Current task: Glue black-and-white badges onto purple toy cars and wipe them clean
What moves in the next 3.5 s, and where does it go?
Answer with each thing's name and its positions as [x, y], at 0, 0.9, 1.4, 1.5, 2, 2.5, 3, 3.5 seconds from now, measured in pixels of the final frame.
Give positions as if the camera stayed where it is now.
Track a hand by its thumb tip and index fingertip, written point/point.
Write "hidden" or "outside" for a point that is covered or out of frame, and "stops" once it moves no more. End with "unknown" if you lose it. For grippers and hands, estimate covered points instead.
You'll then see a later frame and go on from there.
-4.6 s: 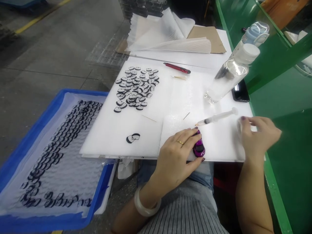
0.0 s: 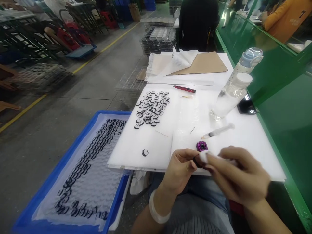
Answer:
purple toy car: [202, 148] [205, 155] stops
white wiping cloth: [206, 157] [219, 158] [218, 156] [218, 156] [218, 156] [216, 155] [216, 161] [240, 149]
left hand: [197, 164]/[200, 157] [203, 159]/[206, 150] [202, 158]/[205, 149] [201, 157]/[205, 148] [200, 155]/[205, 148] [200, 158]/[205, 148] [201, 165]/[206, 148] [202, 165]/[205, 147]
right hand: [212, 165]/[205, 159] [212, 158]/[211, 153] [211, 156]/[209, 153] [211, 155]/[209, 152] [211, 155]/[209, 154] [210, 155]/[210, 153] [210, 164]/[207, 159] [226, 147]/[230, 136]

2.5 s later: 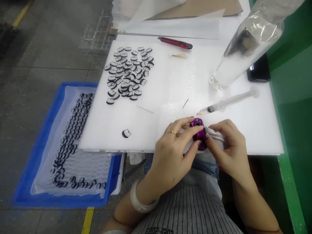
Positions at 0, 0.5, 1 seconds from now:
white wiping cloth: [215, 135] [215, 142] [248, 127]
left hand: [195, 140]/[202, 127] [195, 146]/[203, 128] [196, 146]/[201, 125]
right hand: [207, 135]/[207, 132] [207, 145]/[203, 141] [229, 125]/[236, 111]

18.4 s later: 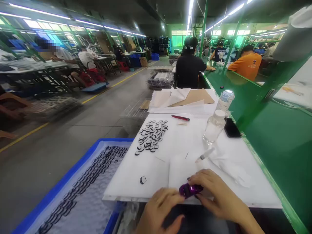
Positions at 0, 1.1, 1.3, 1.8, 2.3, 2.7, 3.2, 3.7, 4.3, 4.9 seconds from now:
purple toy car: [191, 190] [199, 190] [201, 188] [201, 186] [201, 187] stops
clear plastic syringe: [206, 154] [231, 186] [218, 179] [232, 174] [219, 160] [229, 172] [228, 172] [230, 175] [245, 183] [235, 188]
left hand: [180, 211]/[187, 193] [204, 208]/[203, 178] [207, 203]/[203, 176] [207, 199]/[203, 175] [209, 200]/[202, 174] [209, 198]/[202, 175] [209, 198]/[202, 175] [209, 198]/[202, 176] [215, 197]/[202, 174] [214, 201]/[202, 175]
right hand: [202, 197]/[193, 188] [235, 189]/[223, 194] [227, 182]/[220, 195] [252, 161]/[231, 184] [234, 155]/[218, 157] [253, 161]/[231, 186] [246, 159]/[229, 183] [250, 168]/[229, 188] [246, 175]/[239, 194] [218, 185]/[231, 199]

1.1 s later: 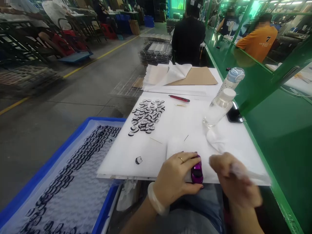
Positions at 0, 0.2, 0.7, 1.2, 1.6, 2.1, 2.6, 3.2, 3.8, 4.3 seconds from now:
clear plastic syringe: [235, 170] [220, 163] [236, 158] [221, 143] [233, 156] [232, 156] [235, 160] [253, 169] [242, 173] [242, 177]
left hand: [200, 186]/[202, 160] [204, 182]/[202, 158] [204, 179]/[202, 157] [206, 179]/[201, 157] [206, 178]/[201, 157] [207, 178]/[201, 157] [206, 178]/[201, 158] [213, 177]/[201, 156] stops
right hand: [244, 175]/[226, 177] [232, 167]/[221, 178] [265, 146]/[234, 168] [242, 139]/[220, 141] [270, 147]/[235, 170] [260, 144]/[232, 167] [268, 155]/[233, 172] [263, 163]/[243, 178] [225, 171]/[235, 183] [260, 180]/[236, 186]

